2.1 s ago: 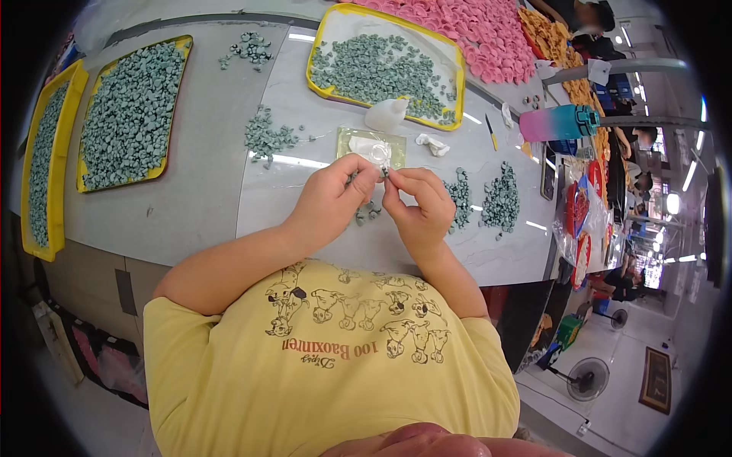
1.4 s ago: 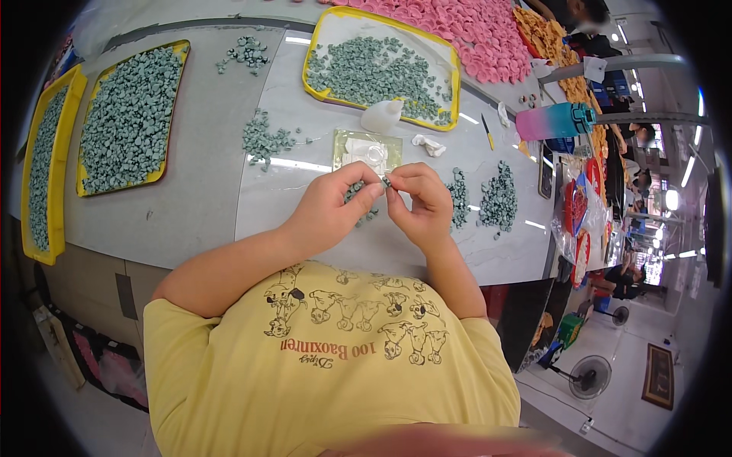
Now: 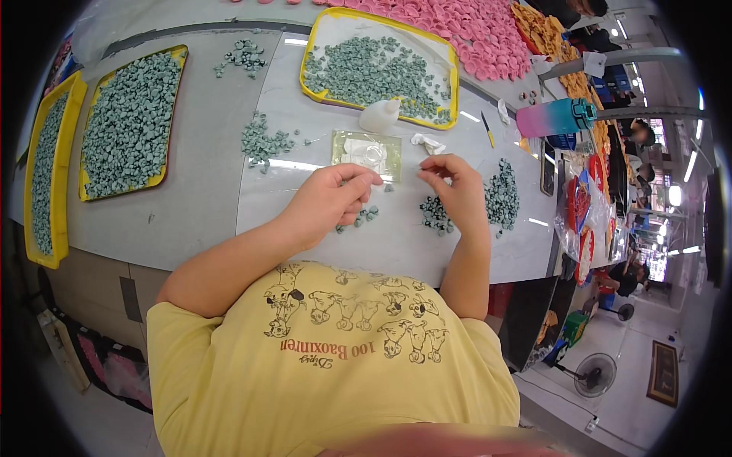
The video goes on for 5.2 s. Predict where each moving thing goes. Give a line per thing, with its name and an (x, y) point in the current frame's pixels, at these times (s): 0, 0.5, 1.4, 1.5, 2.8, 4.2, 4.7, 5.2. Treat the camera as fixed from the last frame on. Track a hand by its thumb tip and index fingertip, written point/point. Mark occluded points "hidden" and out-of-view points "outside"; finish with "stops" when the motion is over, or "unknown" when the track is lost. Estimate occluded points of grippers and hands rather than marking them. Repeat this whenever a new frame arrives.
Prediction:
thin metal pin tool: (421, 169) (410, 168) (385, 165) (385, 165) (389, 167) hidden hidden hidden
small dark teal cap: hidden (374, 184) (372, 159) (372, 159) (385, 162) (356, 182) hidden hidden
small teal plastic piece: hidden hidden hidden hidden (353, 163) (353, 183) hidden hidden
left hand: (367, 176)/(380, 184) (368, 184)/(372, 201) (355, 178)/(364, 181) (355, 179)/(365, 183) (351, 160)/(351, 169) (351, 164)/(341, 193) (359, 168)/(350, 198) (352, 168)/(360, 185)
right hand: (426, 175)/(430, 166) (381, 193)/(381, 178) (384, 177)/(379, 159) (383, 177)/(377, 158) (392, 167)/(392, 171) (362, 194)/(361, 186) (397, 166)/(398, 155) (459, 165)/(463, 161)

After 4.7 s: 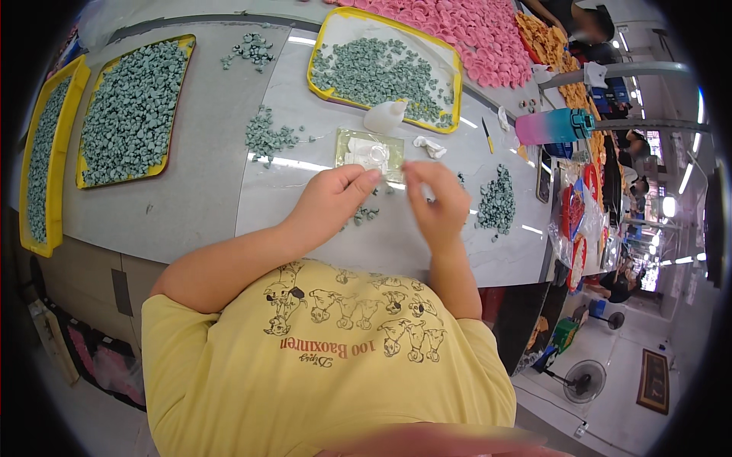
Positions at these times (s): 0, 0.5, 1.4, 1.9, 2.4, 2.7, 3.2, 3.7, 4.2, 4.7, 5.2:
small dark teal cap: hidden hidden hidden hidden (396, 187) (386, 170) (387, 170) (397, 163) (381, 158) (394, 157) (386, 163)
left hand: (374, 173)/(363, 202) (368, 173)/(374, 190) (368, 155)/(377, 164) (384, 170)/(384, 170) (390, 190)/(396, 196) (380, 175)/(384, 178) (381, 171)/(387, 176) (371, 167)/(377, 169) (358, 159)/(359, 157) (349, 149)/(349, 166) (354, 155)/(360, 170)
right hand: (411, 173)/(414, 162) (468, 174)/(471, 170) (410, 209)/(407, 191) (441, 214)/(436, 202) (412, 200)/(406, 188) (397, 185)/(394, 173) (400, 183)/(400, 170) (405, 177)/(405, 170) (394, 175)/(389, 166) (398, 168)/(403, 163) (396, 165)/(396, 171)

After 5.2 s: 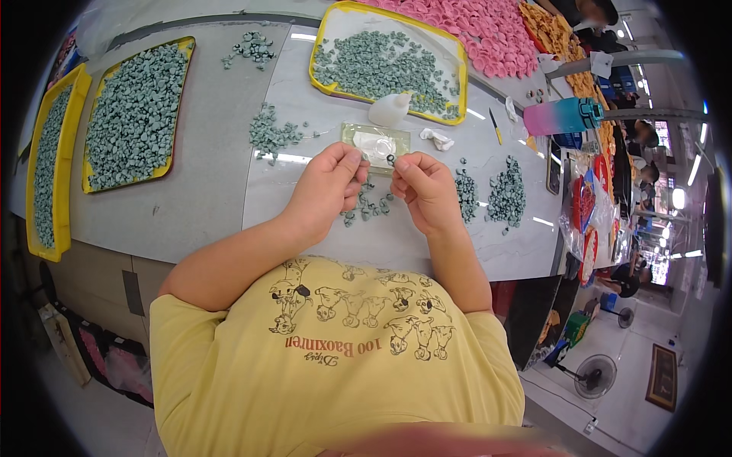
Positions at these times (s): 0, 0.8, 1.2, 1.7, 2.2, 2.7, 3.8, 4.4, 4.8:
thin metal pin tool: (395, 163) (398, 163) (389, 165) (386, 164) (380, 168) hidden hidden hidden hidden
small dark teal cap: (390, 159) (387, 155) (376, 156) (382, 160) (376, 165) (370, 171) (433, 178) (434, 181) (436, 183)
small teal plastic piece: (365, 158) (359, 157) (355, 158) (361, 162) (367, 167) (368, 171) (431, 177) stops
right hand: (400, 161)/(400, 166) (399, 172)/(396, 163) (389, 172)/(383, 161) (387, 173)/(387, 168) (380, 175)/(384, 170) (380, 181)/(376, 176) (607, 356)/(565, 356) (607, 359)/(575, 334) (597, 333)/(564, 327)

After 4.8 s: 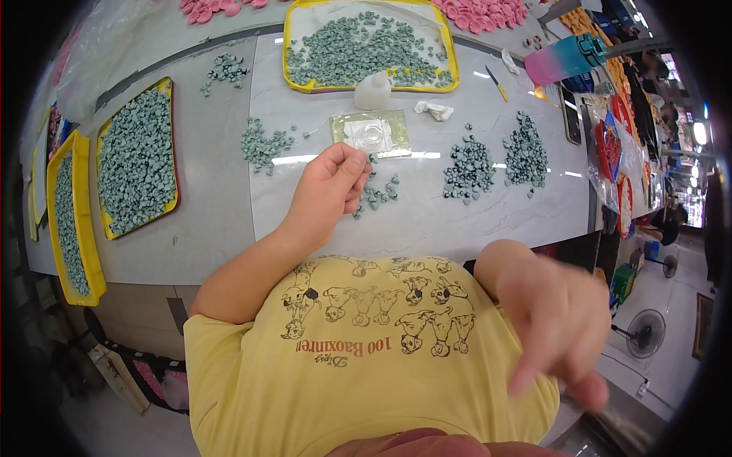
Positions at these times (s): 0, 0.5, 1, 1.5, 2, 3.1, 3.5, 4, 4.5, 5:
thin metal pin tool: hidden hidden hidden hidden (411, 136) (350, 147) (343, 149) (338, 153) (319, 159) (309, 168)
small dark teal cap: (374, 158) (347, 159) hidden hidden hidden hidden hidden hidden hidden hidden
small teal plastic piece: (371, 158) (345, 159) hidden hidden hidden hidden hidden hidden hidden hidden
small dark teal cap: hidden hidden hidden hidden hidden (330, 138) (324, 141) (319, 144) (316, 153) (304, 164)
left hand: (360, 151)/(365, 168) (335, 156)/(339, 170) (352, 180)/(341, 191) (340, 164)/(353, 176) (345, 165)/(358, 176) (313, 165)/(317, 164) (299, 157)/(302, 167) (294, 159)/(297, 168) (286, 160)/(291, 172) (283, 160)/(285, 178)
right hand: (593, 379)/(549, 353) (359, 166)/(353, 151) (388, 178)/(382, 167) (454, 138)/(453, 130) (421, 143)/(419, 132) (353, 158)/(336, 139) (345, 158)/(328, 143) (339, 162)/(324, 146) (323, 160)/(323, 154) (317, 172)/(312, 166)

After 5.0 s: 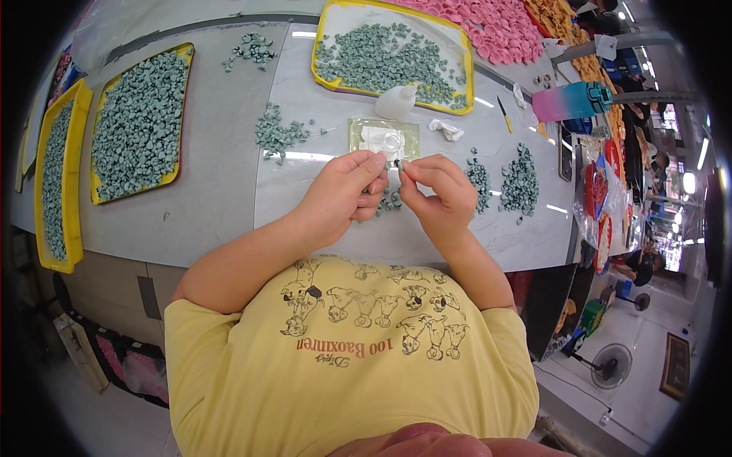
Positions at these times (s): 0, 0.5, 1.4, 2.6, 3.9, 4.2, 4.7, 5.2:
thin metal pin tool: (401, 168) (422, 153) (448, 135) (406, 151) hidden hidden hidden (439, 134)
small dark teal cap: hidden hidden hidden (395, 146) (384, 168) (385, 163) (470, 155) hidden
left hand: (381, 155)/(380, 172) (384, 159)/(380, 177) (388, 169)/(393, 174) (375, 153)/(377, 152) (378, 153)/(373, 179) (377, 149)/(374, 176) (381, 157)/(376, 178) (372, 151)/(360, 184)
right hand: (406, 173)/(408, 167) (395, 181)/(401, 177) (460, 148)/(460, 139) (408, 163)/(403, 150) (382, 180)/(388, 178) (400, 174)/(401, 160) (469, 159)/(472, 152) (451, 147)/(450, 140)

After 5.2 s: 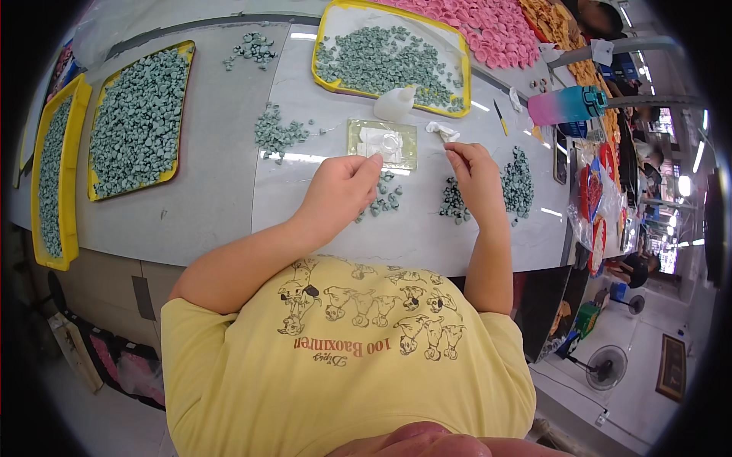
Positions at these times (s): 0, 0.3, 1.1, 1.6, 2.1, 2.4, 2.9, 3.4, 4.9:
thin metal pin tool: (443, 141) (433, 154) (409, 150) (406, 154) (406, 165) (396, 170) hidden hidden (414, 158)
small dark teal cap: hidden (431, 154) (404, 148) (399, 149) (402, 160) (393, 166) (388, 175) hidden hidden
small teal plastic piece: hidden hidden hidden hidden (379, 160) (386, 167) (386, 175) hidden hidden
left hand: (381, 157)/(367, 190) (383, 163)/(370, 198) (369, 154)/(380, 164) (375, 158)/(378, 156) (373, 153)/(377, 173) (378, 159)/(381, 178) (380, 165)/(377, 182) (388, 169)/(375, 183) (383, 171)/(394, 176)
right hand: (454, 154)/(452, 147) (436, 157)/(436, 148) (411, 160)/(413, 152) (407, 168)/(406, 153) (409, 166)/(409, 167) (401, 176)/(406, 172) (391, 185)/(396, 182) (418, 174)/(415, 162) (417, 172)/(416, 159)

